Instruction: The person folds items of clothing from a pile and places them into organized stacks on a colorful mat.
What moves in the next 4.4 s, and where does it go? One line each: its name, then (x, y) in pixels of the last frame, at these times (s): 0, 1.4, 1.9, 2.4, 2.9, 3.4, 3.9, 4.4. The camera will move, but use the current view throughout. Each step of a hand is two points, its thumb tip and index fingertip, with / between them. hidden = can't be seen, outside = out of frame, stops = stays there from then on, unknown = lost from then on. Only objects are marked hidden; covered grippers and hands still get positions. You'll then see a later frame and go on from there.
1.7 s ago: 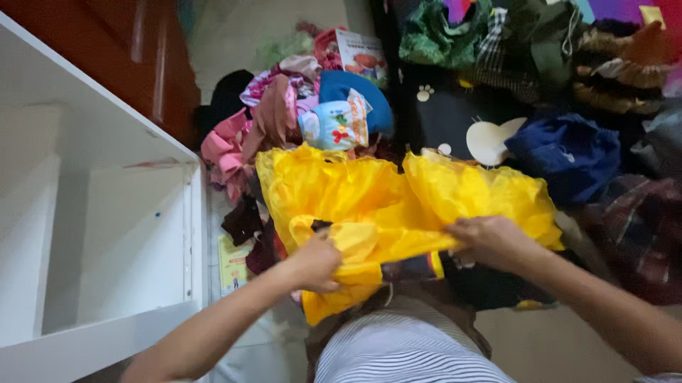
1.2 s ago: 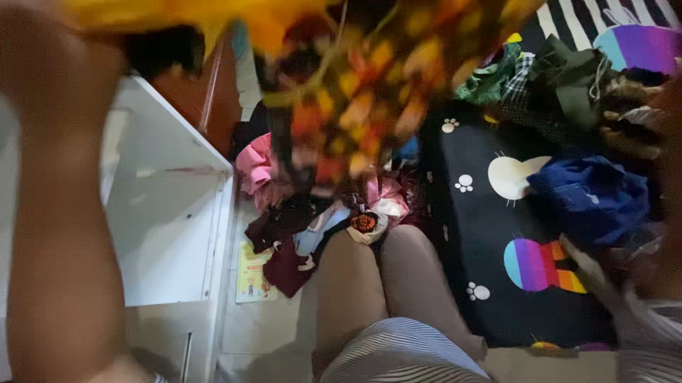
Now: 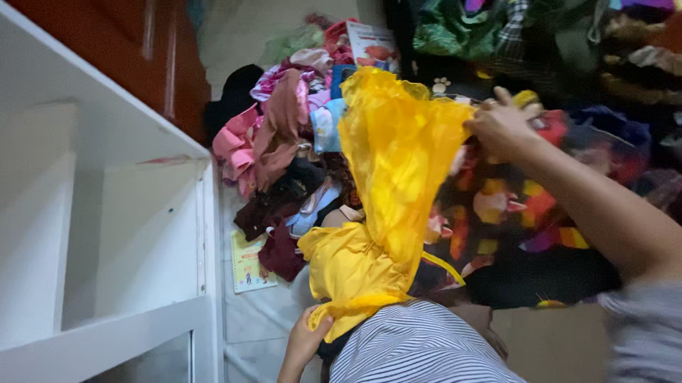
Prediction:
yellow dress with dark floral checked skirt: (426, 207) (433, 190) (427, 188) (458, 191) (459, 203) (489, 175) (492, 177) (510, 168)
left hand: (330, 318)/(323, 308) (321, 303)/(314, 292) (317, 302)/(305, 291) (298, 282)/(297, 273) (291, 285)/(287, 271) (423, 207)/(413, 181) (399, 224)/(390, 215) (418, 233)/(398, 186)
right hand: (484, 136)/(474, 128) (503, 123)/(526, 123) (451, 88)/(467, 84) (594, 142)/(598, 141) (535, 189)/(523, 177) (494, 188)/(511, 174) (524, 180)/(523, 166) (470, 239)/(467, 219)

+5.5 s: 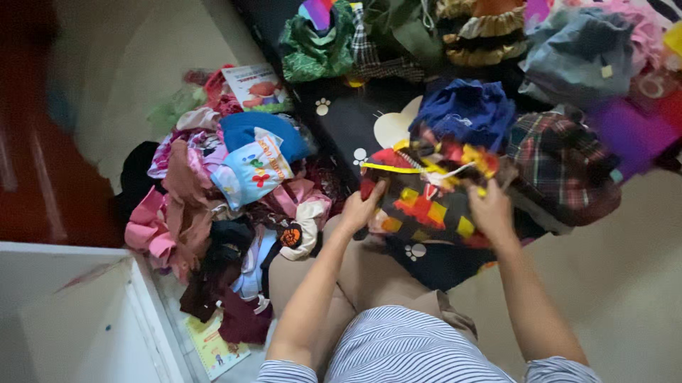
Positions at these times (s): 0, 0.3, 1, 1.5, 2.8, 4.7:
yellow dress with dark floral checked skirt: (428, 194) (442, 194) (407, 180) (512, 244) stops
green patterned garment with navy trim: (318, 50) (318, 50) (317, 55) (300, 178) (425, 203) (496, 64)
left hand: (382, 185)/(377, 193) (395, 184)/(386, 160) (443, 228)/(433, 184) (268, 169)/(292, 153) (396, 192)/(380, 190) outside
right hand: (471, 179)/(482, 175) (483, 186)/(512, 169) (327, 80)/(317, 63) (332, 188)/(307, 174) (473, 193)/(488, 184) (585, 22)/(573, 17)

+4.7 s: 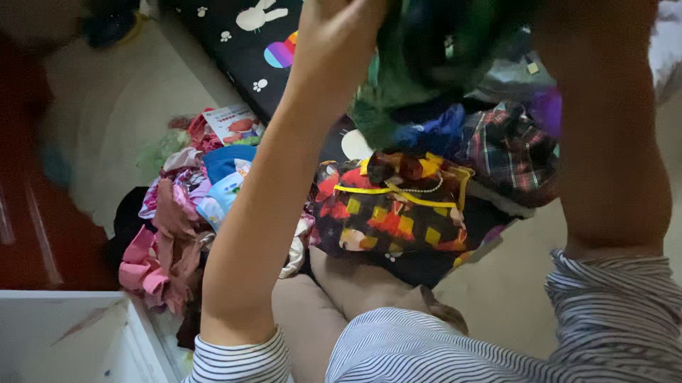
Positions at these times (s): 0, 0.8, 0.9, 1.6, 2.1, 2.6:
yellow dress with dark floral checked skirt: (392, 207) (392, 207) (392, 207) (392, 207) (392, 207) (311, 210)
green patterned garment with navy trim: (437, 64) (384, 222) (388, 225) (389, 203) (410, 191) (371, 222)
left hand: outside/(385, 1) (352, 181)/(361, 181) (350, 187)/(355, 184) (359, 221)/(347, 217) (368, 202)/(337, 187) (340, 234)/(349, 228)
right hand: (490, 19)/(482, 16) (406, 188)/(415, 174) (408, 190)/(410, 175) (412, 187)/(418, 171) (441, 188)/(477, 166) (396, 213)/(391, 226)

